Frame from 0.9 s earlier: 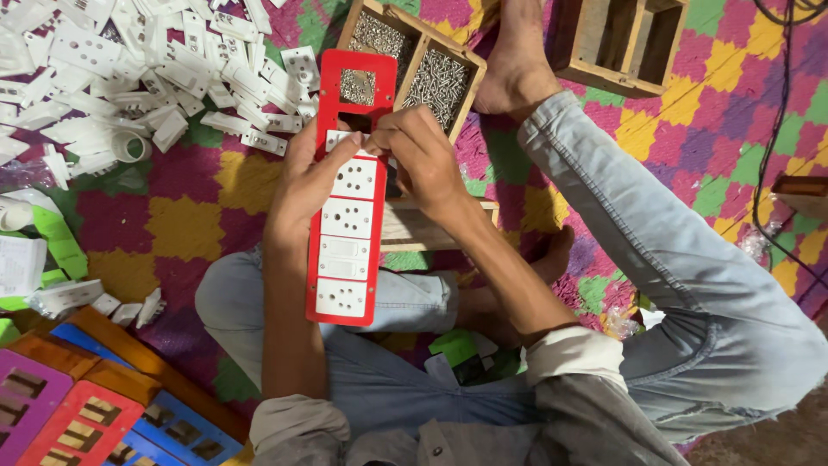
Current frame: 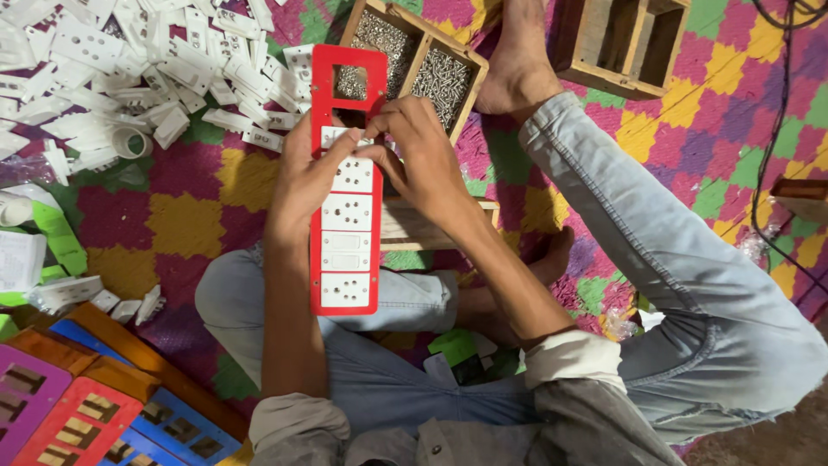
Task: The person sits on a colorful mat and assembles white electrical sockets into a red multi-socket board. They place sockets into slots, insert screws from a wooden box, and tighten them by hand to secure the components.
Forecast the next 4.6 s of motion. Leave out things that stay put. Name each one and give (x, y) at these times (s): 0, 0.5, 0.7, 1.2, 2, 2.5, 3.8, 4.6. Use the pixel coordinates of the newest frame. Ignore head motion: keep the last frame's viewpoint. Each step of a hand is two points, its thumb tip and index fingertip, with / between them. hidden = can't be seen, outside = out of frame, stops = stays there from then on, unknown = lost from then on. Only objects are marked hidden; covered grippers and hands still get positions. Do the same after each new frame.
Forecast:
red socket board with white sockets: (348, 181) (346, 178) (348, 175) (349, 174) (349, 154) (353, 148) (359, 152) (360, 149)
small metal screw: hidden hidden hidden hidden (418, 106) (371, 120) (377, 121) (382, 122)
left hand: (356, 134)/(347, 129) (351, 129)/(348, 110) (353, 122)/(348, 99) (352, 123)/(350, 103) (348, 116)/(340, 95) (354, 113)/(330, 95) (366, 118)/(341, 108) (371, 123)/(343, 104)
right hand: (364, 150)/(376, 132) (426, 106)/(426, 101) (459, 95)/(458, 84) (464, 85)/(456, 78) (425, 104)/(424, 97) (381, 121)/(378, 115) (387, 126)/(385, 113) (393, 124)/(392, 103)

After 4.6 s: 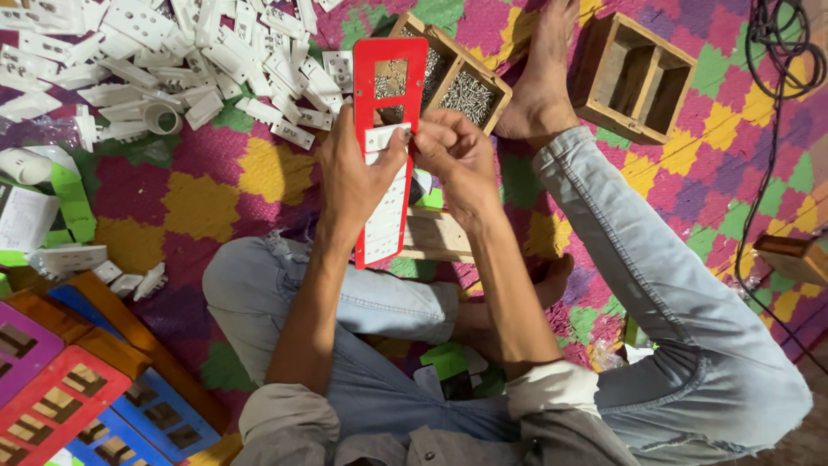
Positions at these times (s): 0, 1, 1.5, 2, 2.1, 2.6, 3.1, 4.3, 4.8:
red socket board with white sockets: (386, 155) (388, 161) (387, 161) (382, 162) (386, 165) (355, 144) (422, 225) (317, 45) (341, 68)
left hand: (401, 132)/(378, 112) (401, 138)/(373, 129) (398, 140)/(377, 128) (384, 133)/(369, 124) (383, 133)/(370, 127) (350, 145)/(265, 95) (410, 260)/(388, 202) (302, 94)/(328, 61) (307, 105)/(356, 75)
right hand: (420, 137)/(421, 117) (407, 134)/(401, 115) (404, 132)/(400, 119) (406, 139)/(404, 111) (407, 138)/(405, 112) (395, 156)/(378, 149) (473, 218)/(454, 198) (548, 68)/(556, 54) (406, 99)/(397, 89)

